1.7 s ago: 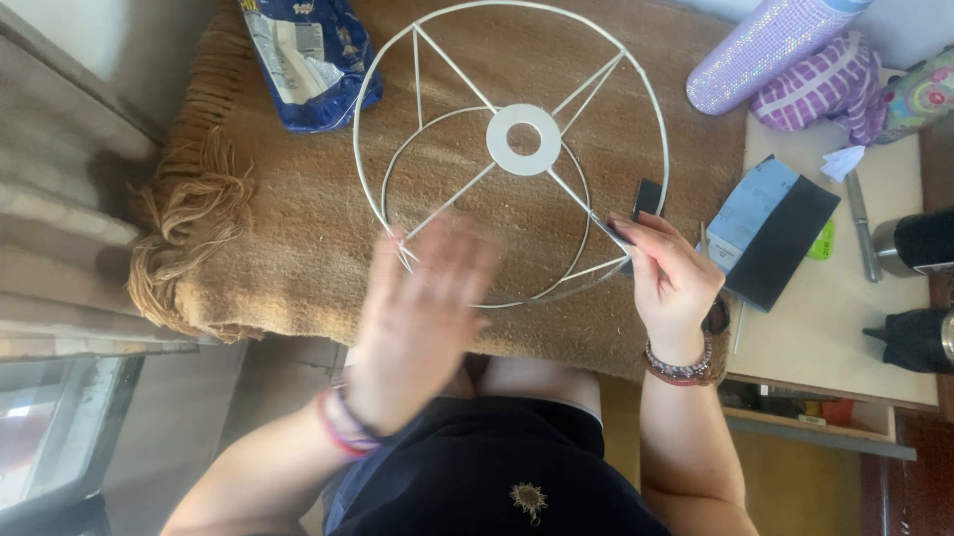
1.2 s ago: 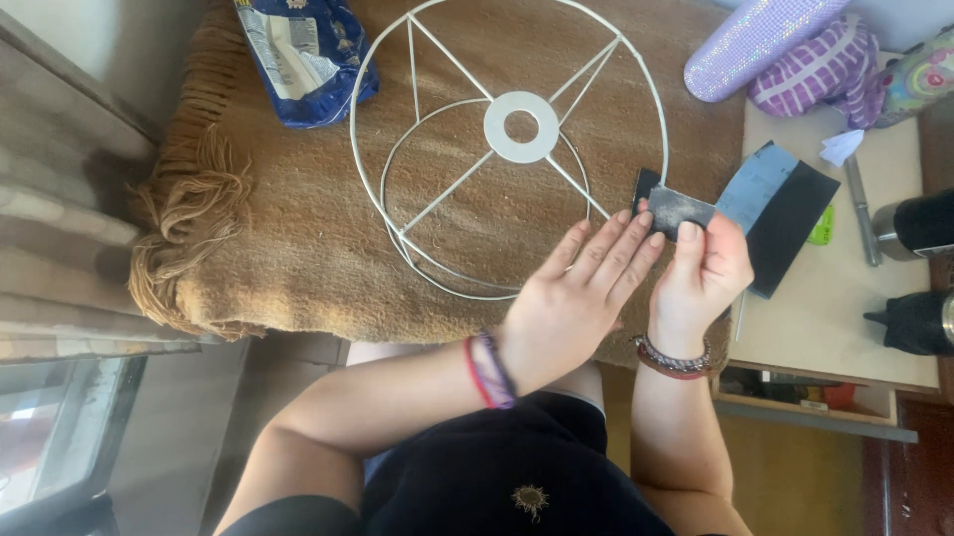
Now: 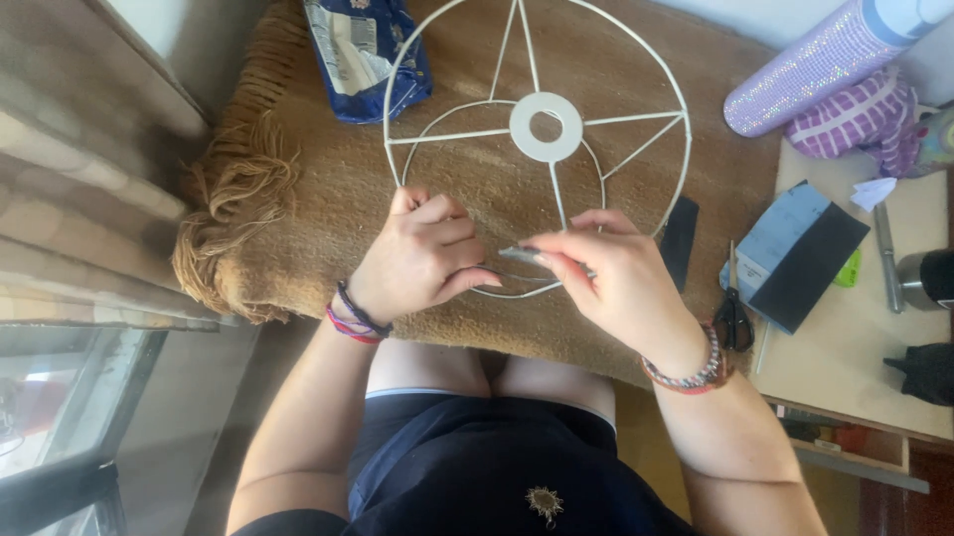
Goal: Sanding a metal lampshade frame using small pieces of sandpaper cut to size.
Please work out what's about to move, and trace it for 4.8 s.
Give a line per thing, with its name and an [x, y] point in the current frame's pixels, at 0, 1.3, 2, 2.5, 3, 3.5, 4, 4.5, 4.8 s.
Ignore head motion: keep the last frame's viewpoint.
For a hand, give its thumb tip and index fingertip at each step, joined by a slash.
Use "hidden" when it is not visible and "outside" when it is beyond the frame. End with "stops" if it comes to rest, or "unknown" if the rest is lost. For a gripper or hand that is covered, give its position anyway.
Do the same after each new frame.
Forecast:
small blue-backed sandpaper piece: [531, 258] [551, 211] [552, 209] [553, 201] [565, 265] [561, 265] [571, 267] [609, 260] [617, 254]
left hand: [503, 279]/[468, 263] [530, 279]/[498, 276] [531, 281]/[499, 279] [529, 278]/[498, 280] [529, 280]/[498, 280] [531, 280]/[499, 280] [533, 264]/[504, 255] [524, 271]/[500, 266] [525, 269]/[501, 264]
right hand: [547, 253]/[539, 244] [587, 226]/[553, 222] [581, 228]/[549, 214] [585, 222]/[553, 211] [595, 272]/[559, 256] [589, 272]/[554, 257] [605, 278]/[574, 270] [629, 273]/[600, 262] [625, 280]/[596, 268]

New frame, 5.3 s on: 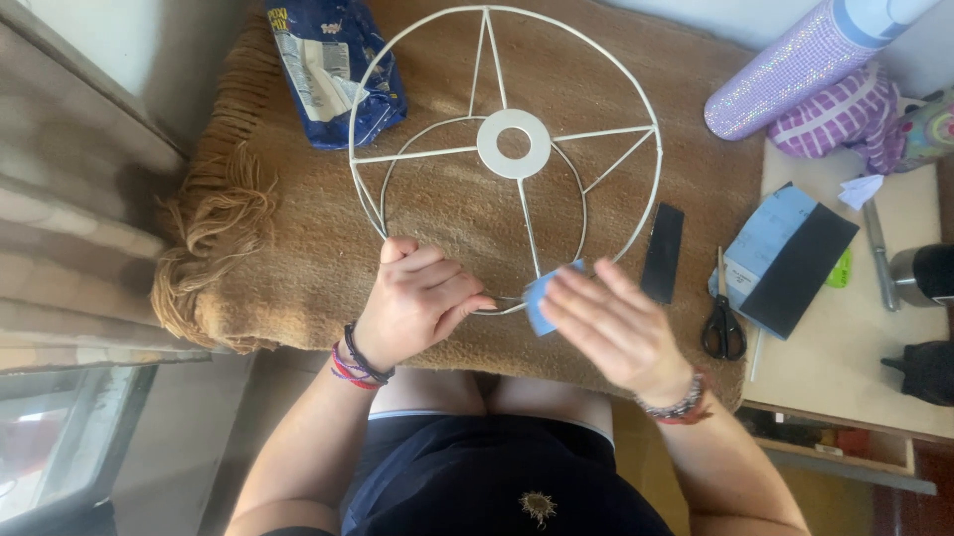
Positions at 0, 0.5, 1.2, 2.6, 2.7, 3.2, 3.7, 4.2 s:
white wire lampshade frame: [508, 153] [485, 126] [489, 110] [499, 97] [502, 104] [512, 117] stops
small blue-backed sandpaper piece: [547, 299] [669, 230] [592, 191] [581, 213] [557, 222] [548, 255] [560, 249] [562, 244]
left hand: [495, 299]/[474, 293] [470, 260]/[452, 261] [472, 239]/[454, 244] [493, 220]/[484, 215] [497, 224]/[491, 219] [506, 247]/[497, 242] stops
right hand: [574, 311]/[544, 300] [669, 237]/[657, 224] [588, 213]/[572, 198] [606, 231]/[588, 212] [564, 234]/[545, 225] [555, 259]/[536, 251] [572, 246]/[551, 241] [570, 242]/[548, 242]

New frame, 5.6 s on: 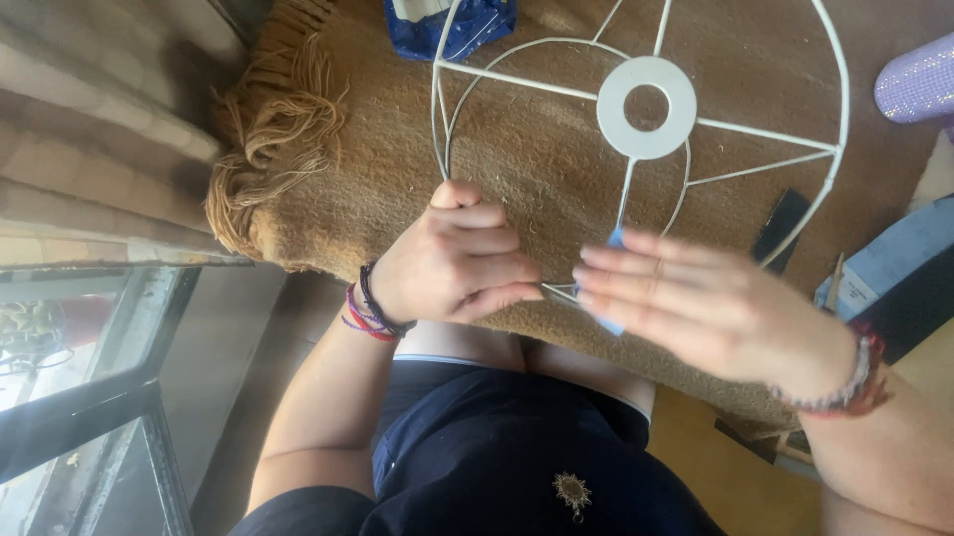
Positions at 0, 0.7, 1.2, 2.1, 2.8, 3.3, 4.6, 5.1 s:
small blue-backed sandpaper piece: [613, 283] [632, 208] [618, 250] [623, 207] [701, 229] [755, 275] [615, 258] [610, 266]
left hand: [543, 291]/[537, 278] [548, 285]/[534, 272] [547, 282]/[527, 273] [549, 286]/[521, 274] [547, 286]/[522, 275] [549, 285]/[529, 275] [553, 287]/[524, 278] [549, 289]/[518, 276]
right hand: [623, 303]/[598, 283] [630, 252]/[606, 247] [631, 282]/[595, 278] [626, 252]/[602, 235] [703, 233]/[683, 223] [774, 283]/[759, 258] [605, 293]/[585, 273] [609, 278]/[608, 276]

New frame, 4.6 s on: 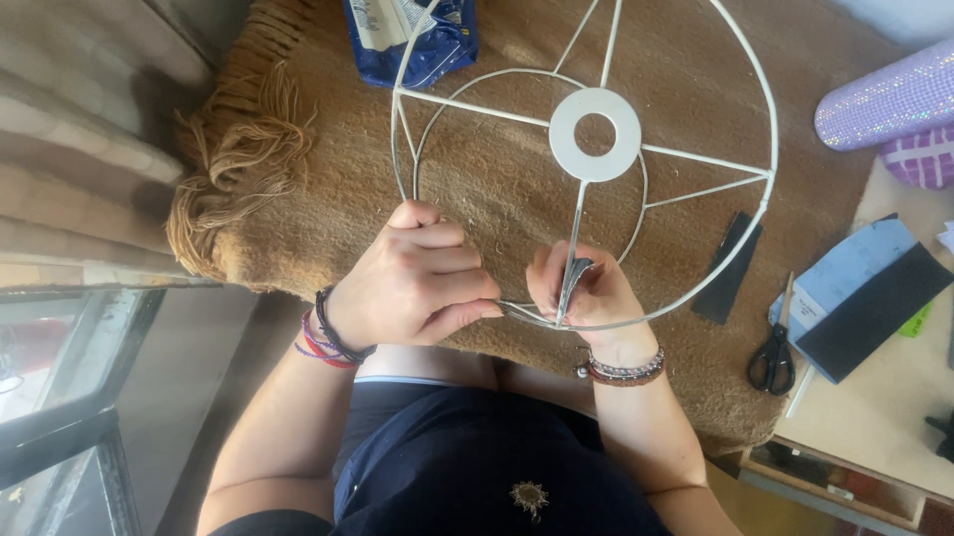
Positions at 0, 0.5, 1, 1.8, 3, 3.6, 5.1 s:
small blue-backed sandpaper piece: [572, 280] [568, 288] [585, 230] [569, 295] [575, 255] [579, 221] [571, 261]
right hand: [563, 314]/[546, 295] [566, 300]/[568, 297] [559, 259]/[573, 262] [546, 319]/[568, 310] [552, 275]/[577, 279] [584, 242]/[571, 243] [553, 253]/[557, 256]

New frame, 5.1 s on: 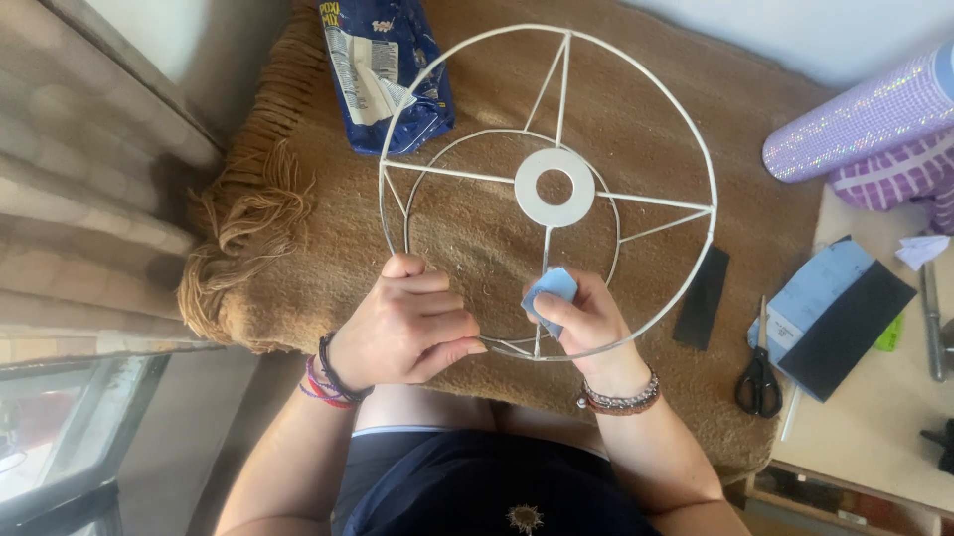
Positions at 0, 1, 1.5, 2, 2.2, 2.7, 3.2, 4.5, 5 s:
white wire lampshade frame: [550, 189] [549, 187] [555, 182] [592, 175] [662, 187] [694, 239] [716, 260] [618, 213] [645, 210]
small blue-backed sandpaper piece: [550, 296] [558, 252] [589, 306] [731, 354] [735, 332] [675, 372] [683, 414] [513, 341] [553, 292]
left hand: [489, 341]/[462, 336] [489, 344]/[467, 339] [472, 366]/[459, 340] [590, 361]/[593, 354] [616, 362]/[594, 347] [590, 427]/[559, 390] [611, 444]/[598, 393] [521, 246]/[484, 230] [529, 251]/[504, 186]
right hand: [533, 290]/[537, 292] [531, 259]/[547, 270] [598, 299]/[588, 300] [737, 359]/[763, 312] [744, 338]/[775, 296] [684, 385]/[675, 351] [669, 413]/[689, 409] [530, 333]/[515, 329] [564, 286]/[554, 282]

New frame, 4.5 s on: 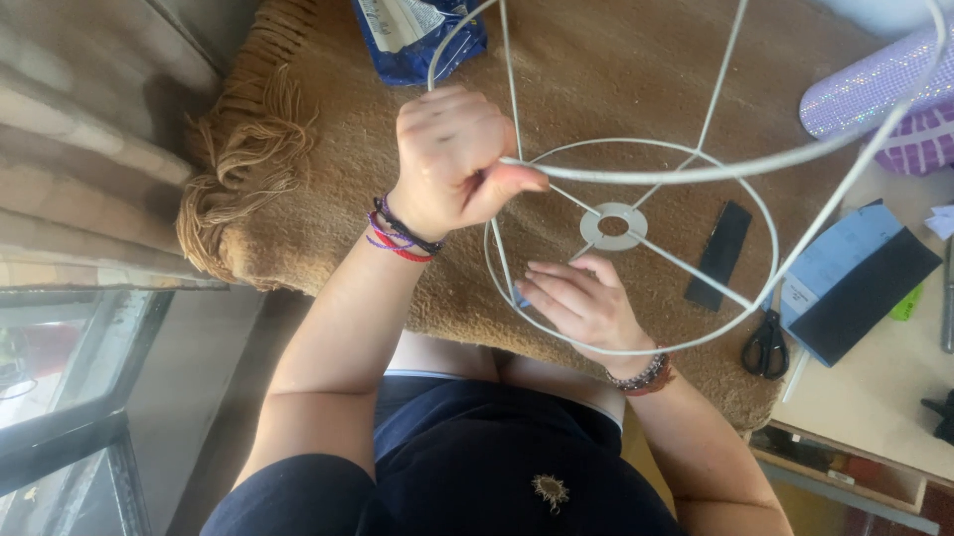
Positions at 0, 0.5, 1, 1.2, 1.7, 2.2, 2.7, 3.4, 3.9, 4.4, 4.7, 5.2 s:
white wire lampshade frame: [641, 164] [666, 166] [677, 168] [677, 166] [677, 171] [674, 159] [678, 149] [680, 167] [685, 175] [680, 155] [680, 149] [686, 143]
small blue-backed sandpaper piece: [520, 295] [564, 247] hidden hidden hidden hidden hidden hidden hidden hidden hidden hidden
left hand: [541, 185]/[499, 169] [548, 192]/[525, 119] [582, 187]/[576, 250] [580, 185]/[574, 254] [565, 188]/[560, 253] [551, 185]/[550, 245] [550, 179]/[550, 240] [567, 190]/[559, 251] [589, 192]/[578, 264] [558, 174]/[552, 240] [550, 165]/[547, 229] [574, 171]/[567, 237]
right hand: [538, 288]/[523, 283] [577, 241]/[566, 236] [573, 249]/[572, 254] [566, 262]/[562, 267] [555, 282]/[550, 287] [581, 237]/[570, 236] [569, 254]/[559, 257] [580, 251]/[574, 257] [545, 283]/[540, 282] [544, 280]/[540, 278] [570, 258]/[568, 256] [575, 259]/[574, 258]

